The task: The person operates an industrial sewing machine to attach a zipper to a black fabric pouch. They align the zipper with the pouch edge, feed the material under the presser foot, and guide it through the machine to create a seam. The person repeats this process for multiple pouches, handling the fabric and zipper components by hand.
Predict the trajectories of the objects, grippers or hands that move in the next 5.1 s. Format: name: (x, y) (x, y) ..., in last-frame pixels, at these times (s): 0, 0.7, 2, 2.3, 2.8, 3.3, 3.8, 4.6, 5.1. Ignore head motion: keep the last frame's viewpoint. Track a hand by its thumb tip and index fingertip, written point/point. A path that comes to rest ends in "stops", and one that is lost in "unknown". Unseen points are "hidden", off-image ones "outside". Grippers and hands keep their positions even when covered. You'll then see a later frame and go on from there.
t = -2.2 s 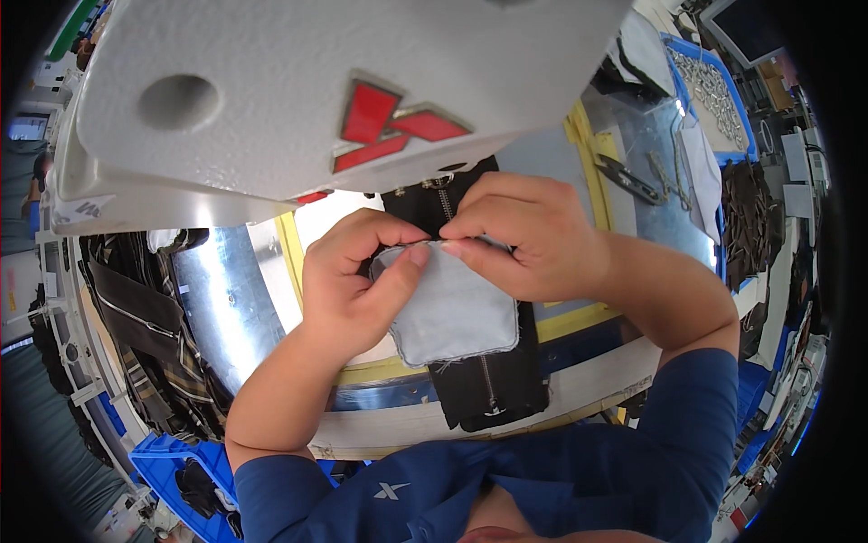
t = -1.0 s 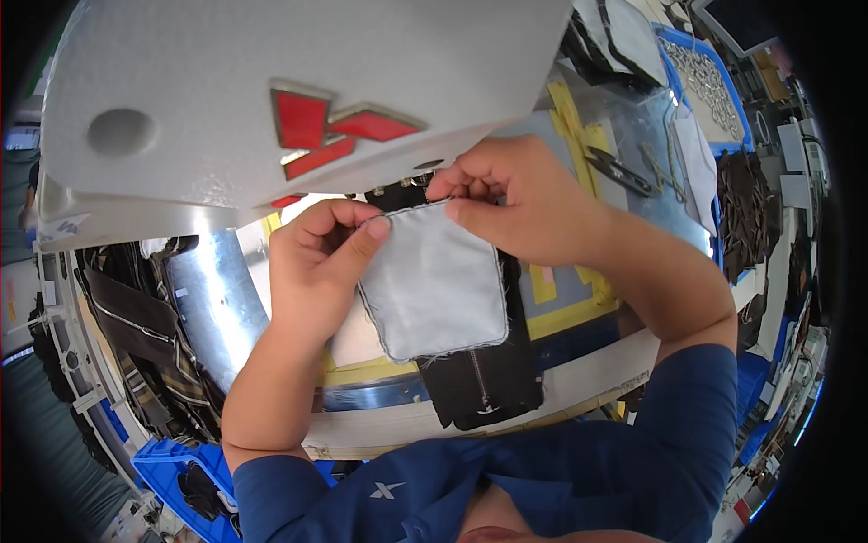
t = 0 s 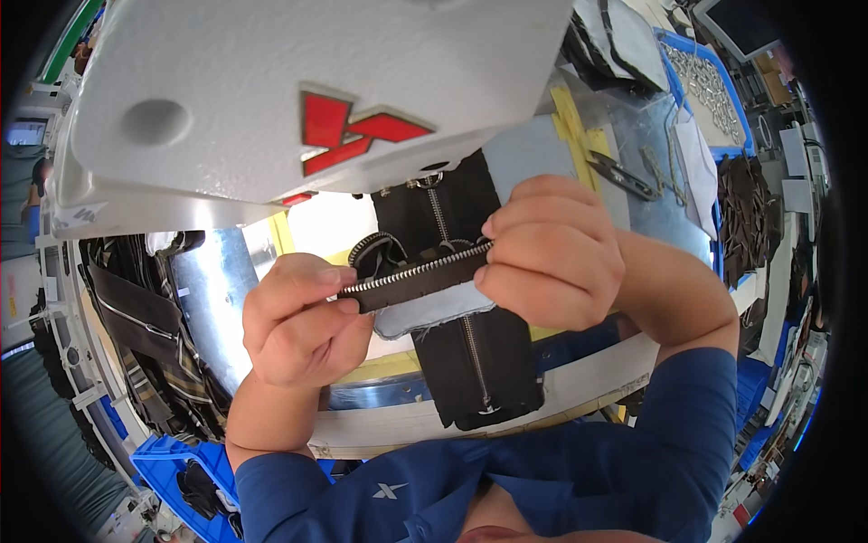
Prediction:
small white-lined zippered pouch: (427, 282) (436, 261) (421, 251) (424, 253) (437, 246) (447, 240) (449, 238) (451, 241) (471, 237)
left hand: (367, 296)/(341, 308) (386, 204)/(370, 207) (362, 180)/(351, 160) (368, 179)/(353, 161) (375, 184)/(367, 166) (372, 195)/(367, 173) (379, 191)/(371, 169) (362, 269)/(352, 224) (412, 281)/(454, 205)
right hand: (485, 273)/(486, 262) (442, 185)/(448, 175) (456, 165)/(448, 161) (459, 161)/(446, 157) (448, 153)/(464, 149) (447, 147)/(467, 144) (449, 144)/(469, 143) (457, 147)/(471, 145) (456, 145)/(474, 143)

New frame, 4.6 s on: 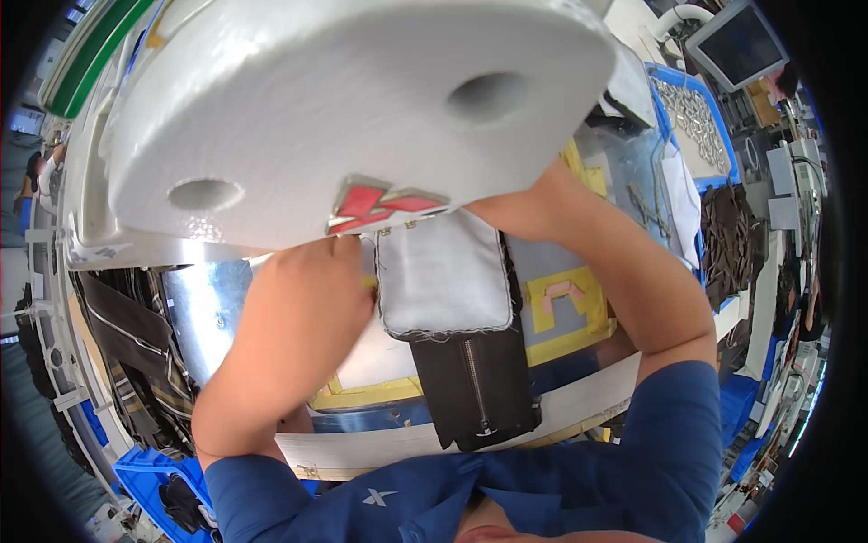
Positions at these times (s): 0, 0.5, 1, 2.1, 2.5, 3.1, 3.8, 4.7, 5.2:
long black zippered fabric panel with plaid backing: (467, 350) (466, 346) (450, 356) (449, 362) (459, 351) (469, 348) (452, 382) (457, 523) (417, 508)
small white-lined zippered pouch: (443, 274) (464, 270) (434, 259) (422, 251) (440, 247) (443, 246) (279, 300) (456, 477) (452, 455)
left hand: (357, 300)/(348, 255) (406, 313)/(449, 241) (404, 315)/(443, 248) (405, 323)/(436, 266) (438, 331)/(463, 269) (453, 330)/(469, 262) (171, 306)/(193, 310) outside unknown
right hand: (452, 183)/(465, 181) (451, 181)/(467, 178) (448, 189)/(437, 176) (444, 192)/(426, 171) (465, 177)/(458, 170) (450, 178)/(464, 176) (504, 350)/(513, 306) (493, 491)/(458, 451) (454, 460)/(424, 422)

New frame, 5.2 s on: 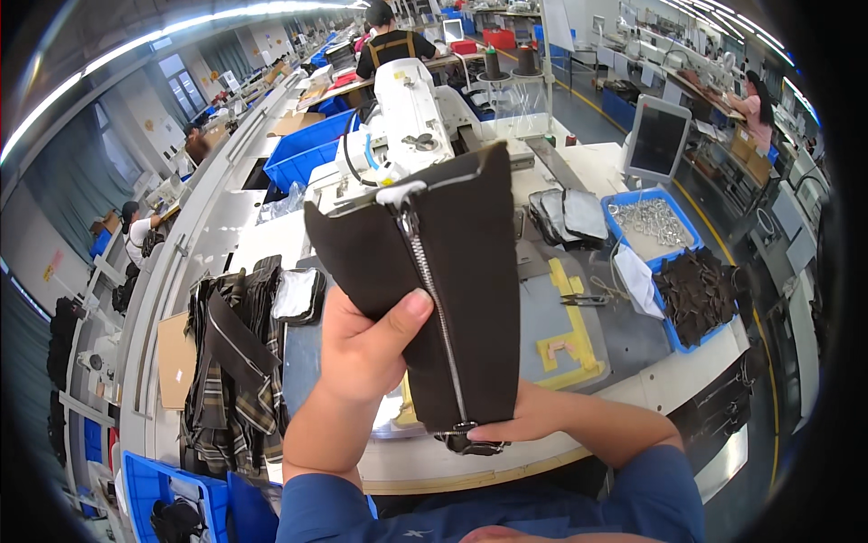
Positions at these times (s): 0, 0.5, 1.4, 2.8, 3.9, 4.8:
long black zippered fabric panel with plaid backing: (445, 326) (477, 371) (483, 371) (499, 360) (483, 364) (471, 351)
small white-lined zippered pouch: (472, 440) (489, 461) (490, 425) (503, 422) (492, 412) (490, 412)
left hand: (414, 294)/(426, 261) (459, 310)/(462, 288) (490, 350)/(491, 328) (472, 382)/(491, 376) (464, 370)/(468, 378) (474, 394)/(476, 386)
right hand: (473, 438)/(455, 415) (492, 379)/(482, 360) (502, 334)/(491, 307) (487, 364)/(473, 317) (509, 361)/(490, 320) (507, 374)/(496, 358)

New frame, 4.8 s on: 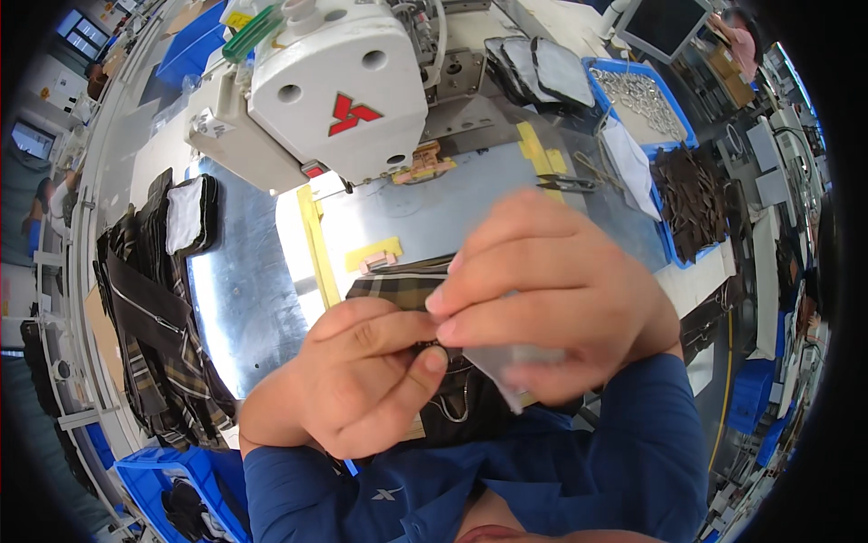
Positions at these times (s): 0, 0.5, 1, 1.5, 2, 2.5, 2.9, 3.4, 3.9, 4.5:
long black zippered fabric panel with plaid backing: (420, 299) (433, 336) (430, 330) (440, 324) (442, 329) (440, 329) (441, 329) (449, 333) (465, 330) (439, 308)
small white-lined zippered pouch: (464, 410) (468, 413) (465, 423) (462, 420) (458, 409) (456, 405) (458, 405) (466, 402) (490, 399) (462, 406)
left hand: (433, 362)/(435, 361) (416, 413)/(398, 380) (415, 362)/(413, 352) (429, 358)/(426, 358) (374, 324)/(422, 217) (437, 282)/(427, 252) (439, 277)/(436, 254) (452, 288)/(450, 267) (436, 288)/(436, 268) (416, 227)/(411, 210)
right hand: (487, 341)/(468, 322) (487, 361)/(477, 337) (488, 376)/(478, 353) (490, 375)/(476, 352) (466, 264)/(468, 244) (457, 271)/(451, 243) (478, 270)/(452, 232) (467, 285)/(470, 265) (468, 289)/(468, 276) (576, 187)/(566, 172)

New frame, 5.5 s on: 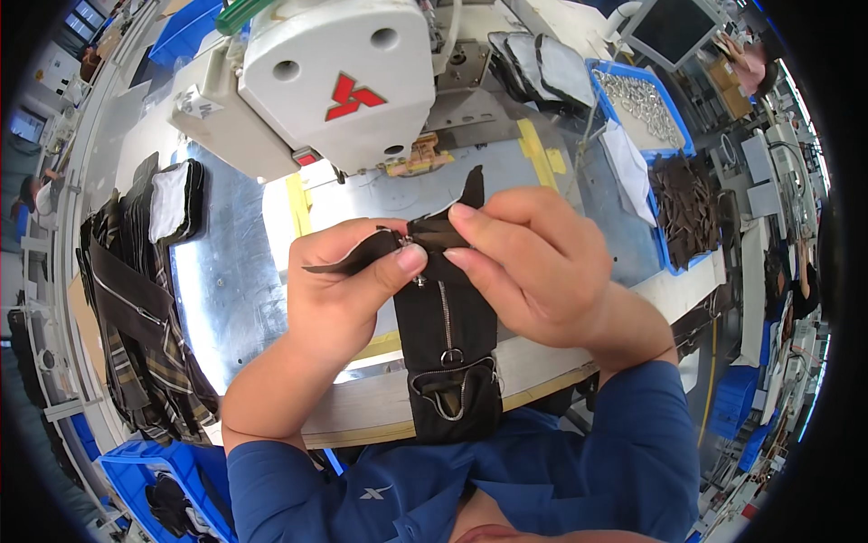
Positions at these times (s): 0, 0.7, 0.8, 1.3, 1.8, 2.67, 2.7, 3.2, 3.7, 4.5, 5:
long black zippered fabric panel with plaid backing: (446, 315) (445, 315) (443, 319) (438, 326) (437, 328) (436, 324) (436, 324) (436, 320) (441, 322) (435, 306) (451, 295)
small white-lined zippered pouch: (456, 399) (457, 400) (456, 400) (452, 401) (452, 401) (453, 401) (453, 400) (454, 399) (457, 401) (452, 415) (468, 417)
black thread snips: (445, 238) (463, 240) (464, 242) (456, 259) (455, 261) (584, 242) (605, 221) (588, 194) (579, 181) stops
left hand: (413, 257)/(410, 231) (420, 262)/(416, 236) (430, 270)/(428, 245) (445, 282)/(451, 257) (447, 286)/(451, 258) (439, 270)/(439, 253) (438, 269)/(437, 252) (439, 263)/(436, 249) (450, 272)/(447, 251) (424, 208)/(425, 205) (435, 259)/(406, 189)
right hand: (463, 253)/(457, 215) (484, 248)/(478, 209) (487, 247)/(475, 213) (485, 265)/(465, 241) (476, 264)/(461, 240) (535, 208)/(526, 201) (557, 189)/(549, 180) (522, 163)/(528, 135) (469, 267)/(469, 253) (446, 223)/(434, 204) (447, 197)/(471, 198)

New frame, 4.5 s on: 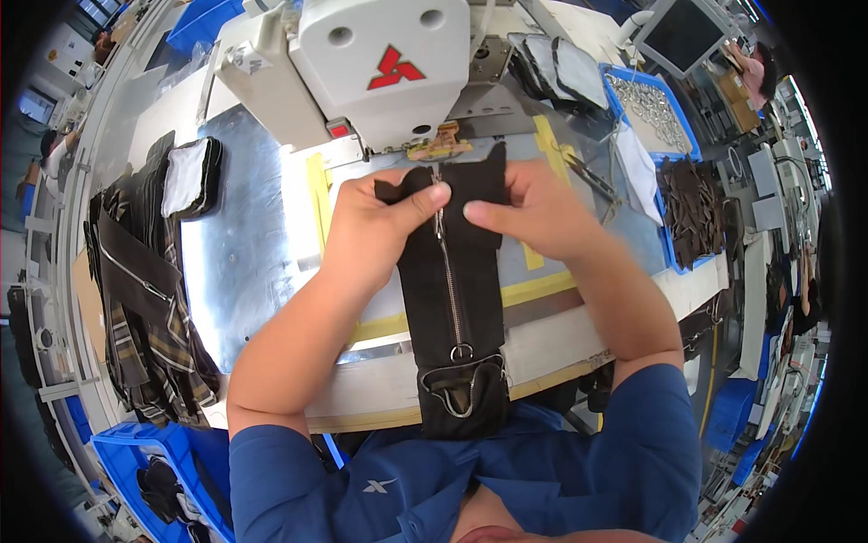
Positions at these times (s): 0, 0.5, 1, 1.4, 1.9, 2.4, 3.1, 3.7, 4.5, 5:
long black zippered fabric panel with plaid backing: (450, 285) (462, 281) (464, 267) (466, 261) (464, 259) (466, 266) (461, 255) stops
small white-lined zippered pouch: (464, 395) (475, 404) (482, 383) (487, 359) stops
left hand: (444, 188)/(444, 188) (449, 244)/(425, 174) (455, 266)/(438, 179) (453, 277)/(442, 185) (447, 266)/(411, 182) (448, 269)/(445, 203) (456, 274)/(439, 181) stops
right hand: (465, 204)/(453, 187) (462, 186)/(485, 189) (466, 184)/(481, 164) (456, 243)/(456, 189) (458, 246)/(449, 183) (460, 248)/(452, 187) (461, 240)/(454, 184) stops

